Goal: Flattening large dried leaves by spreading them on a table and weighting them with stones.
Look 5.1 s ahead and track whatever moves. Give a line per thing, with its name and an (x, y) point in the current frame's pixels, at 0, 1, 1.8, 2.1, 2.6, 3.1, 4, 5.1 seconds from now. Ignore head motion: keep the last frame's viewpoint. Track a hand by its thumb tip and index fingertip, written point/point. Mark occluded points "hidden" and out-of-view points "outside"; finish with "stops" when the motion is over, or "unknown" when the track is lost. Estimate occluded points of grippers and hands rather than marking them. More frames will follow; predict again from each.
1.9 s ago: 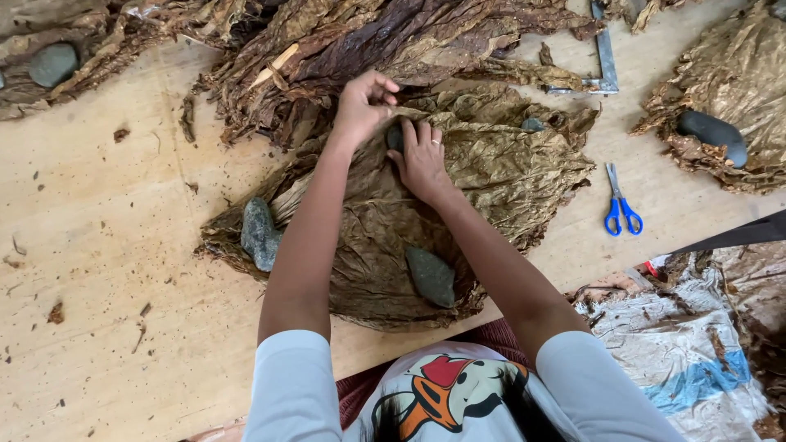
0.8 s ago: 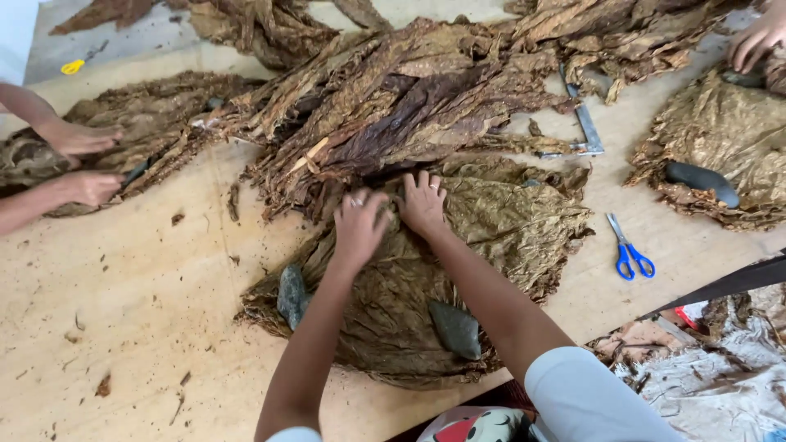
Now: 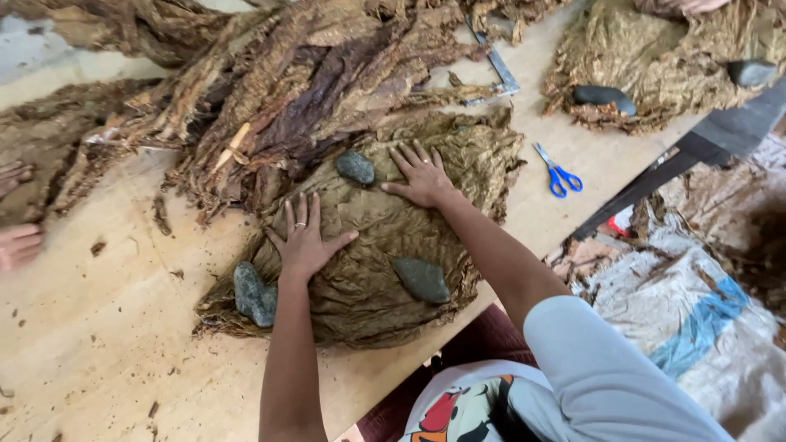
oval grey stone: hidden hidden (471, 135) (488, 124) (524, 101) (486, 139) (500, 125) (490, 137)
broad olive-tan dried leaf: (368, 233) (376, 219) (371, 222) (382, 213) (384, 213) (379, 217) (378, 220) (387, 220)
left hand: (354, 229)/(317, 195) (480, 186)/(455, 149) (428, 174)/(426, 166) (486, 149)/(466, 127) (518, 155)/(488, 143) (504, 181)/(462, 143) (513, 176)/(467, 139) (444, 249)/(446, 242)
right hand: (380, 188)/(391, 152) (503, 124)/(502, 131) (469, 147)/(467, 123) (470, 156)/(472, 141) (528, 112)/(530, 85) (483, 156)/(480, 125) (504, 143)/(503, 108) (479, 217)/(480, 213)

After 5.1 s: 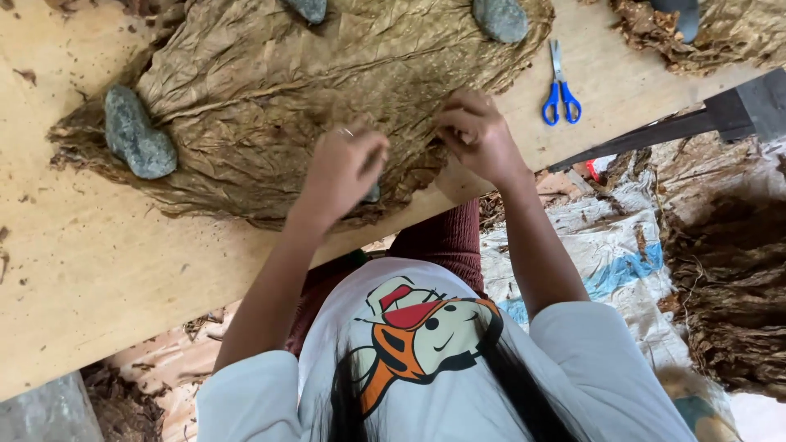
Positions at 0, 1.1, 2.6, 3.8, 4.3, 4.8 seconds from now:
flat pointed dark stone: (370, 193) (370, 193) (370, 193) (370, 193) (324, 173) (345, 171)
broad olive-tan dried leaf: (313, 92) (308, 92) (320, 91) (316, 79) (325, 86) (330, 78)
left hand: (379, 153)/(384, 144) (402, 163)/(400, 162) (422, 164)/(419, 78) (421, 161)/(410, 79) (240, 64)/(225, 32) (277, 111)/(243, 54)
right hand: (436, 125)/(438, 119) (438, 137)/(442, 126) outside (344, 13)/outside (305, 182)/(296, 147) (327, 168)/(319, 126)

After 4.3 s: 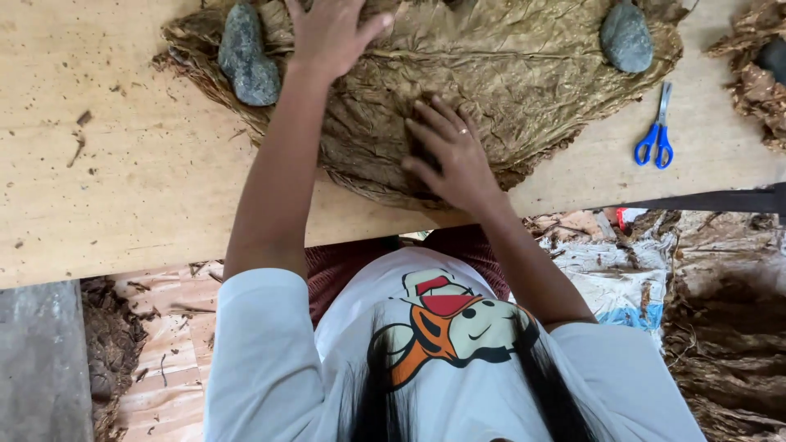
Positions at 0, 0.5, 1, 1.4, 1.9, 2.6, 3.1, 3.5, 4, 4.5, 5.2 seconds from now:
flat pointed dark stone: (424, 147) (448, 152) stops
left hand: (380, 16)/outside (418, 74)/(403, 6) (388, 165)/(371, 77) (397, 84)/(376, 4) outside outside outside outside outside outside outside
right hand: (410, 152)/(415, 115) (443, 144)/(450, 100) (481, 128)/(523, 75) (430, 164)/(455, 92) (424, 158)/(426, 121) (436, 154)/(436, 121) (426, 154)/(428, 122) (426, 156)/(431, 123) (428, 160)/(436, 127) (427, 175)/(440, 118) (528, 68)/(537, 36)

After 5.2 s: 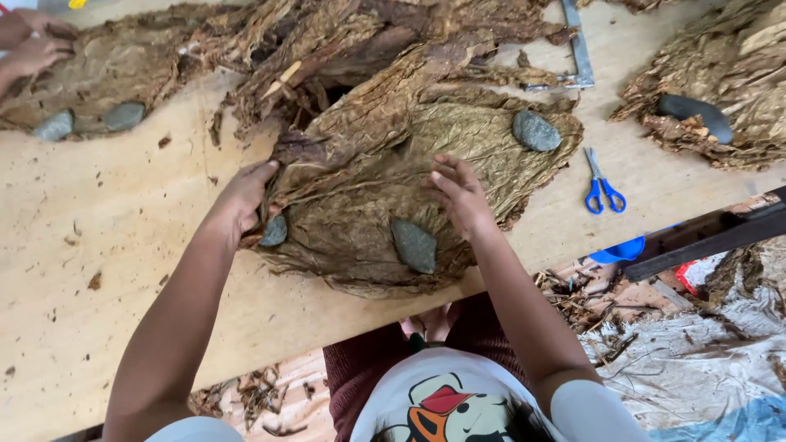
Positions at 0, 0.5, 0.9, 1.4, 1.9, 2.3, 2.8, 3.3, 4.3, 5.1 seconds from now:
long lumpy grey stone: (273, 228) (273, 228) (273, 228) (273, 228) (273, 228) (273, 228) (273, 228) (273, 228) (273, 228) (261, 203)
reddish-brown and tan dried leaf: (368, 117) (356, 131) (358, 165) (354, 154) (345, 133) (358, 105) (428, 116) (406, 196) (403, 200) (415, 192)
left hand: (273, 160)/(271, 164) (260, 196)/(262, 200) (263, 192)/(258, 192) (250, 191)/(249, 176) (256, 217)/(258, 216) (208, 147)/(218, 155) (299, 157)/(313, 147) (321, 226)/(319, 219) (312, 233)/(282, 210) (343, 232)/(315, 206)
right hand: (432, 174)/(435, 154) (389, 140)/(387, 130) (383, 169)/(382, 139) (365, 128)/(374, 128) (389, 63)/(403, 75) (437, 42)/(438, 36) (531, 106)/(508, 113) (383, 201)/(374, 190) (292, 179)/(294, 182) (249, 244)/(255, 207)

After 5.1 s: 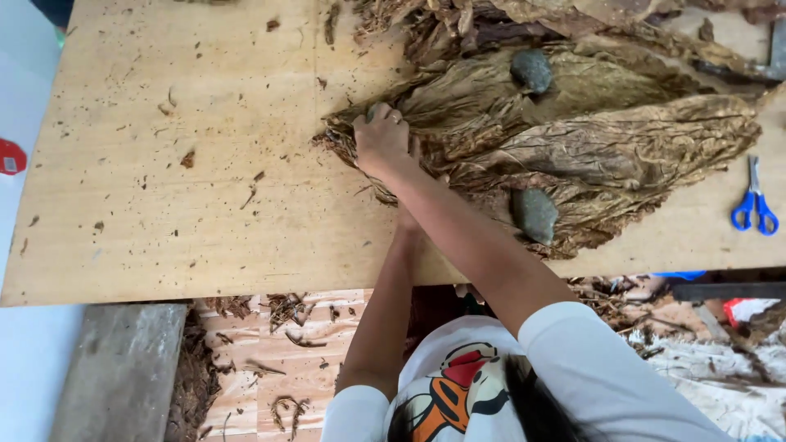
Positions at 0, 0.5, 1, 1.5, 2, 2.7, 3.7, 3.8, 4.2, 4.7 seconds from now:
long lumpy grey stone: (375, 120) (370, 139) (367, 141) (367, 141) (363, 117) (383, 109) stops
reddish-brown and tan dried leaf: (565, 153) (571, 159) (570, 165) (564, 161) (557, 155) (561, 149) (535, 140) (535, 142) (535, 136) (539, 131)
left hand: (464, 175)/(439, 140) (449, 176)/(416, 146) (443, 181)/(410, 138) (440, 179)/(408, 140) (440, 171)/(410, 139) (439, 173)/(412, 135) (392, 151)/(351, 102) (387, 156)/(340, 106) (390, 151)/(337, 104) (377, 138)/(366, 99)
right hand: (354, 162)/(368, 122) (359, 146)/(363, 115) (394, 134)/(384, 122) (364, 38)/(360, 41) (344, 160)/(351, 116) (373, 108)/(376, 88) (375, 127)/(381, 76) (369, 140)/(374, 88) (366, 135)/(376, 91) (374, 134)/(375, 99)

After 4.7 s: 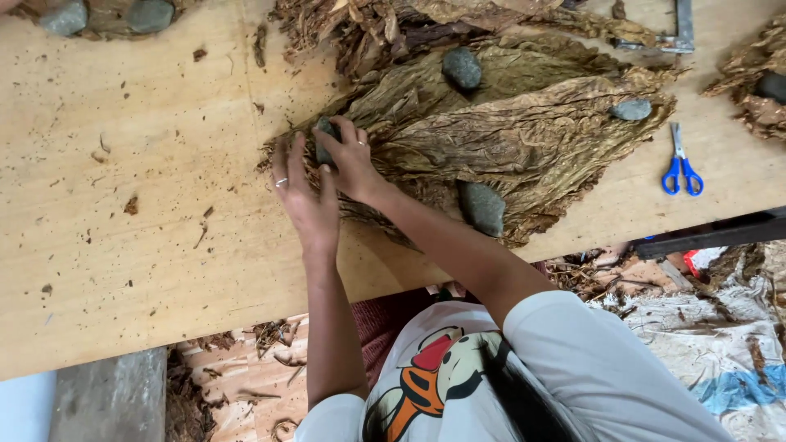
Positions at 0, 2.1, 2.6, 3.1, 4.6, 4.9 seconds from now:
flat pointed dark stone: (483, 207) (483, 207) (483, 207) (483, 207) (489, 208) (565, 181)
long lumpy grey stone: (327, 140) (336, 155) stops
reddish-brown and tan dried leaf: (479, 141) (484, 136) (526, 152) (516, 140) (505, 144) (491, 163)
left hand: (323, 170)/(303, 136) (452, 193)/(449, 193) unknown
right hand: (322, 163)/(317, 128) (479, 197)/(480, 167) (452, 199)/(452, 187) (492, 185)/(493, 181) (488, 230)/(501, 190) (582, 200)/(573, 156)

